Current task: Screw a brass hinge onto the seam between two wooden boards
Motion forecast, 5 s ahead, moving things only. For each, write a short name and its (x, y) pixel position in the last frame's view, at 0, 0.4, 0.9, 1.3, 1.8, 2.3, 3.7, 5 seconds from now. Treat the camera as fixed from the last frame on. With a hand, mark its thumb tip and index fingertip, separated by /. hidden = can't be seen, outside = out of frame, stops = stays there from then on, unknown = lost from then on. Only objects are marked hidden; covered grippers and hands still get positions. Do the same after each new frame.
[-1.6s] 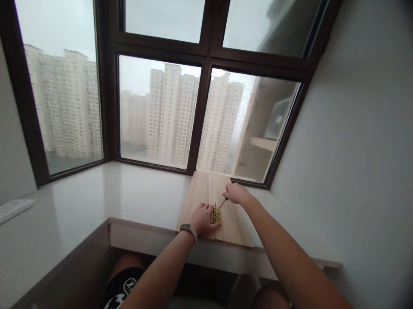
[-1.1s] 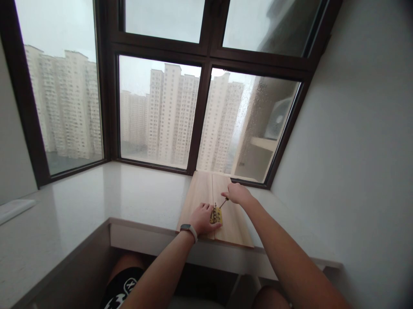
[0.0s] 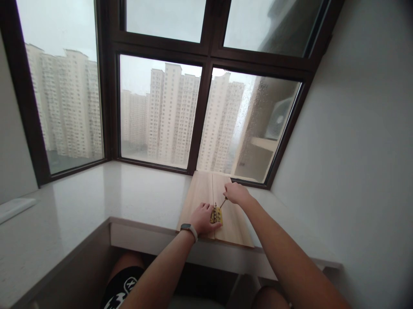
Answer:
yellow and black screwdriver: (225, 198) (225, 196) (229, 193) (228, 196) (220, 198) (218, 196) (219, 196) (213, 194)
left hand: (222, 226)/(217, 208) (221, 225)/(216, 208) (222, 226)/(217, 208) (222, 226)/(216, 208) (222, 225)/(216, 208) (222, 226)/(215, 207) (218, 227)/(211, 202) (218, 227)/(213, 206)
right hand: (225, 194)/(227, 192) (227, 193)/(228, 191) (232, 192)/(233, 194) (224, 198)/(226, 198) (221, 201)/(222, 202) (217, 201)/(217, 202) (219, 190)/(222, 188) (211, 189)/(214, 185)

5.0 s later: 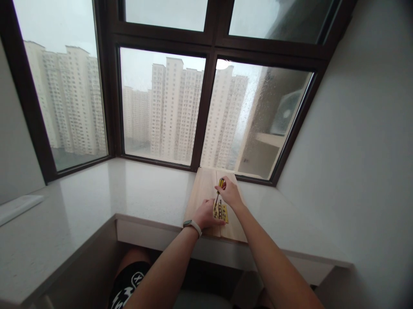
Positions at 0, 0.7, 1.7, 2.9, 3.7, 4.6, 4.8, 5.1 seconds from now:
left hand: (225, 225)/(219, 203) (225, 225)/(219, 203) (224, 188)/(229, 185) (221, 188)/(226, 180) (224, 187)/(227, 181) (221, 185)/(223, 179) (222, 186)/(224, 180) (218, 183)/(223, 179)
right hand: (217, 187)/(220, 183) (219, 188)/(219, 183) (226, 194)/(223, 197) (212, 216)/(218, 204) stops

